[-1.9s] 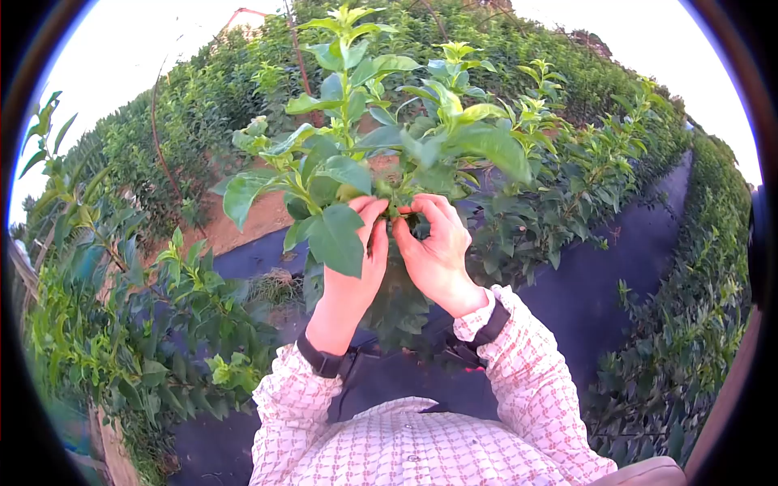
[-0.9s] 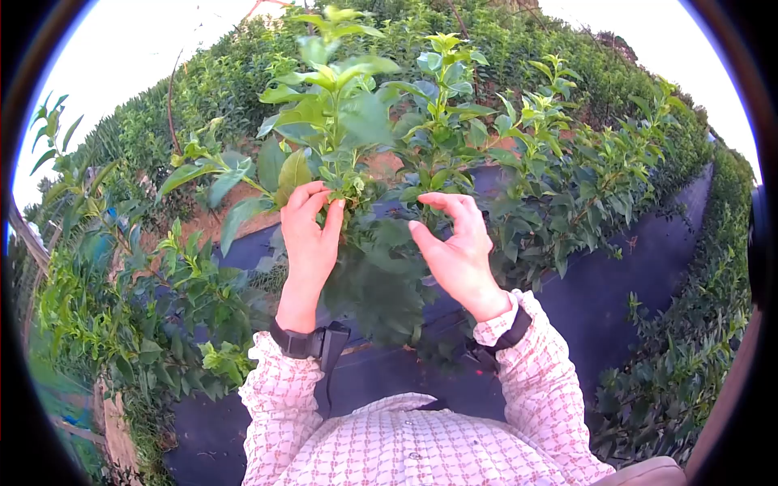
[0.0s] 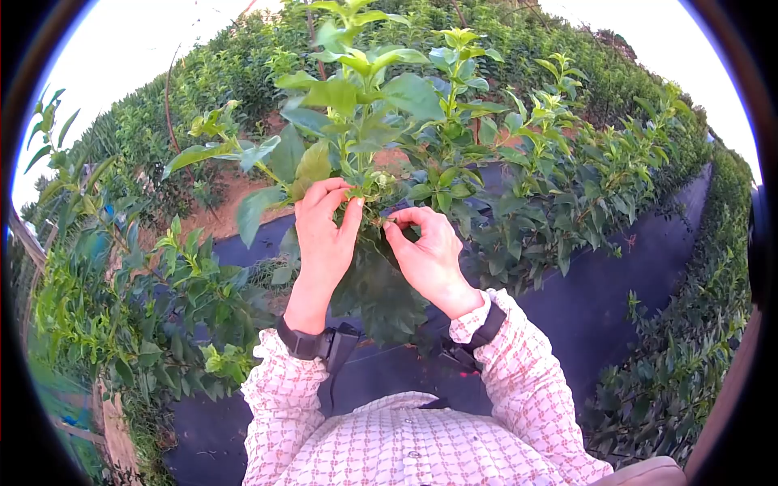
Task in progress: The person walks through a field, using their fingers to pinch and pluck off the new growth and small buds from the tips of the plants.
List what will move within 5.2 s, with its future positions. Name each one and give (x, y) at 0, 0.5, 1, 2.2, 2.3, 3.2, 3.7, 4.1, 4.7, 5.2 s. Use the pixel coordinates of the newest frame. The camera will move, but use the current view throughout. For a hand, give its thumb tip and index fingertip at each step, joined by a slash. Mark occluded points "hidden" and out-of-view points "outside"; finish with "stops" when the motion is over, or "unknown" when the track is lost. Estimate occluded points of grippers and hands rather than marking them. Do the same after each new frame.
tall leafy sapling: (355, 152) (358, 150) (375, 152) (363, 159) (327, 156) (274, 183) (263, 204) (283, 211) (332, 180) (333, 163)
left hand: (359, 203)/(346, 190) (362, 203)/(352, 192) (377, 204)/(374, 194) (361, 213)/(358, 200) (341, 203)/(335, 194) (292, 231)/(293, 224) (298, 245)/(294, 232) (313, 267)/(313, 254) (347, 246)/(346, 223) (279, 193)/(250, 169)
right hand: (391, 227)/(394, 224) (384, 228)/(387, 206) (393, 220)/(392, 211) (381, 212)/(389, 213) (395, 211)/(405, 213) (409, 203)/(417, 206) (361, 250)/(369, 236) (347, 247)/(352, 236) (349, 238)/(358, 212) (371, 196)/(384, 180)

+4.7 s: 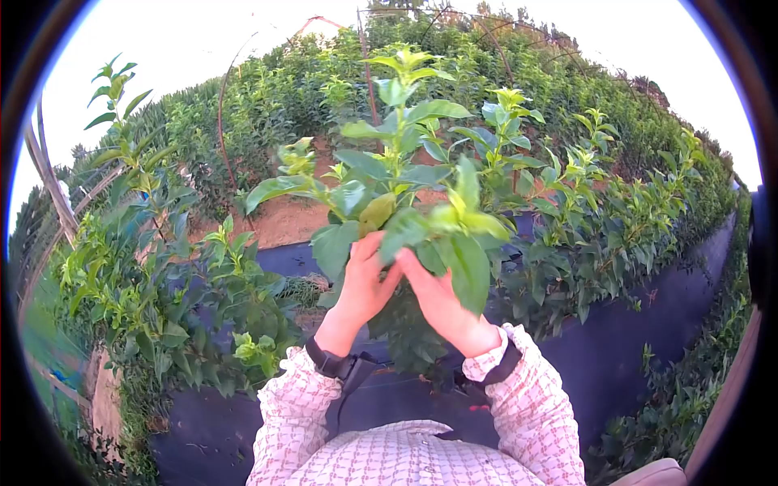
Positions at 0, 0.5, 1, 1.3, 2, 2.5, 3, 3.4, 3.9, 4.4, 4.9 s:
tall leafy sapling: (401, 207) (407, 192) (416, 188) (433, 188) (416, 185) (474, 192) (474, 192) (474, 192) (474, 192) hidden hidden
left hand: (398, 266)/(402, 246) (356, 210)/(334, 185) (373, 206)/(377, 208) (393, 239)/(390, 227) (324, 216)/(322, 199) (300, 269)/(297, 251) (454, 320)/(461, 315) (510, 319)/(505, 323) (548, 325)/(543, 322) (598, 327)/(604, 322) (612, 368)/(615, 367)
right hand: (409, 256)/(419, 236) (429, 225)/(440, 213) (447, 230)/(462, 213) (423, 237)/(442, 210) (510, 260)/(522, 258) (543, 341)/(545, 336) (556, 365)/(560, 358) (577, 378)/(578, 372) (597, 393)/(598, 390) (616, 420)/(615, 419) outside

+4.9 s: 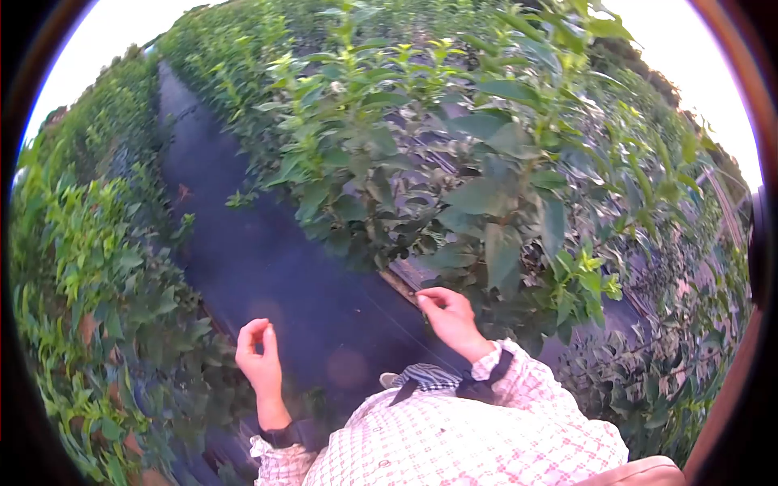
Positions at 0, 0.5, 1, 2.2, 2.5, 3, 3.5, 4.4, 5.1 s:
left hand: (268, 328)/(266, 323) (241, 350)/(236, 347) (219, 222)/(217, 216) (308, 71)/(303, 71) (216, 153)/(209, 150) (91, 298)/(86, 298) (150, 262)/(148, 260) (103, 276)/(93, 286) (92, 281)/(82, 293)
right hand: (422, 299)/(421, 295) (365, 293)/(365, 288) (362, 83)/(370, 87) (320, 112)/(322, 109) (294, 126)/(293, 114) (144, 209)/(142, 206) (106, 225)/(108, 228) (72, 246)/(70, 252) (78, 261)/(73, 269)

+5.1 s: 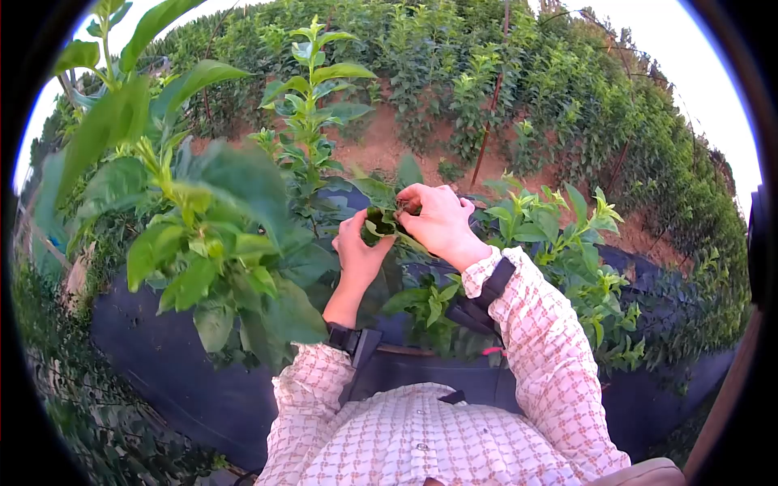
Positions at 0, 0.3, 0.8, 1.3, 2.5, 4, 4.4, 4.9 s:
bushy green sapling: (559, 249) (559, 249) (559, 249) (559, 249) (559, 249) (559, 249) (559, 249) (555, 270)
left hand: (391, 239)/(371, 211) (400, 242)/(383, 217) (393, 244)/(379, 225) (389, 265)/(349, 226) (209, 232)/(200, 211) (473, 314)/(478, 311) (504, 279)/(482, 238) (503, 303)/(507, 281)
right hand: (405, 219)/(403, 201) (416, 220)/(419, 215) (451, 174)/(467, 166) (420, 200)/(421, 177) (247, 213)/(253, 206) (544, 365)/(531, 365) (567, 352)/(582, 322) (529, 337)/(530, 331)

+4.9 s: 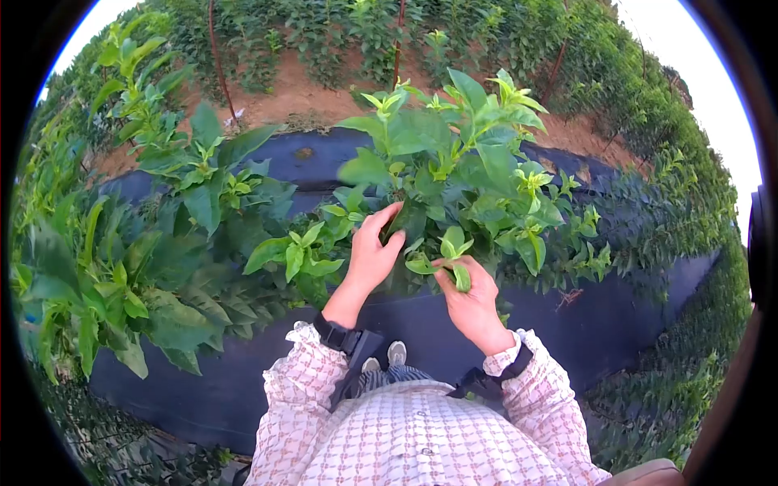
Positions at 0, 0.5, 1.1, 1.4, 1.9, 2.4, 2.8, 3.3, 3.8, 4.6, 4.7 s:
bushy green sapling: (462, 182) (487, 210) (510, 226) (523, 237) (532, 234) (541, 234) (543, 236) (541, 227) (538, 228) (544, 235) (544, 236)
left hand: (399, 235)/(400, 207) (416, 236)/(430, 220) (451, 251)/(455, 240) (438, 282)/(446, 276) (405, 220)/(404, 211) (385, 169)/(372, 177) (381, 172)/(386, 174) (402, 199)/(408, 201) (375, 192)/(370, 194) (371, 174)/(372, 170) (380, 171)/(377, 165)
right hand: (437, 274)/(437, 266) (474, 304)/(475, 302) (511, 305)/(507, 304) (542, 287)/(538, 288) (559, 267)/(557, 265) (555, 282)/(556, 276) (556, 297)/(557, 290) (550, 277)/(552, 269) (549, 281)/(552, 272) (547, 302)/(550, 290) (547, 304)/(550, 292)

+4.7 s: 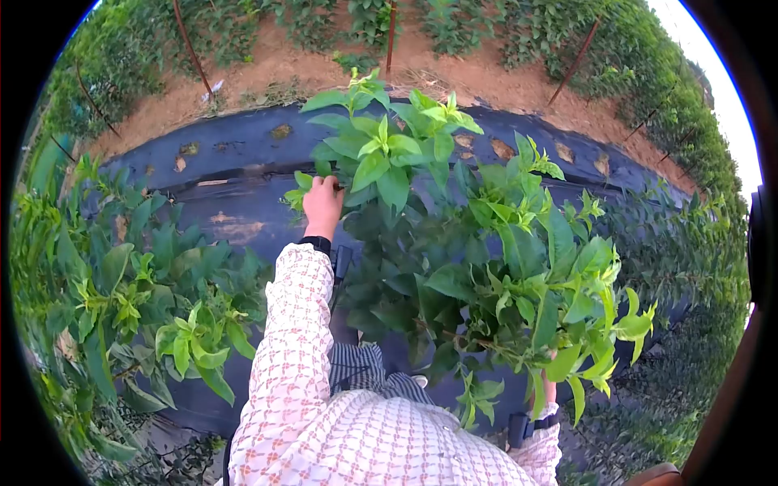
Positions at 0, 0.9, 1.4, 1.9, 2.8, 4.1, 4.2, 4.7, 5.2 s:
bushy green sapling: (545, 298) (475, 318) (475, 318) (475, 318) hidden hidden hidden hidden hidden
left hand: (340, 190)/(336, 182) outside (567, 451)/(577, 451) (578, 338)/(580, 334) (598, 297)/(596, 296) (686, 350)/(685, 349) (686, 346)/(685, 345) (700, 326)/(698, 326) (698, 296)/(697, 296)
right hand: (531, 366)/(538, 352) (511, 403)/(503, 391) (561, 434)/(557, 431) (571, 436)/(567, 432) (616, 386)/(611, 384) (656, 385)/(655, 382) (660, 381)/(659, 378) (681, 353)/(680, 351) (682, 348)/(681, 346)

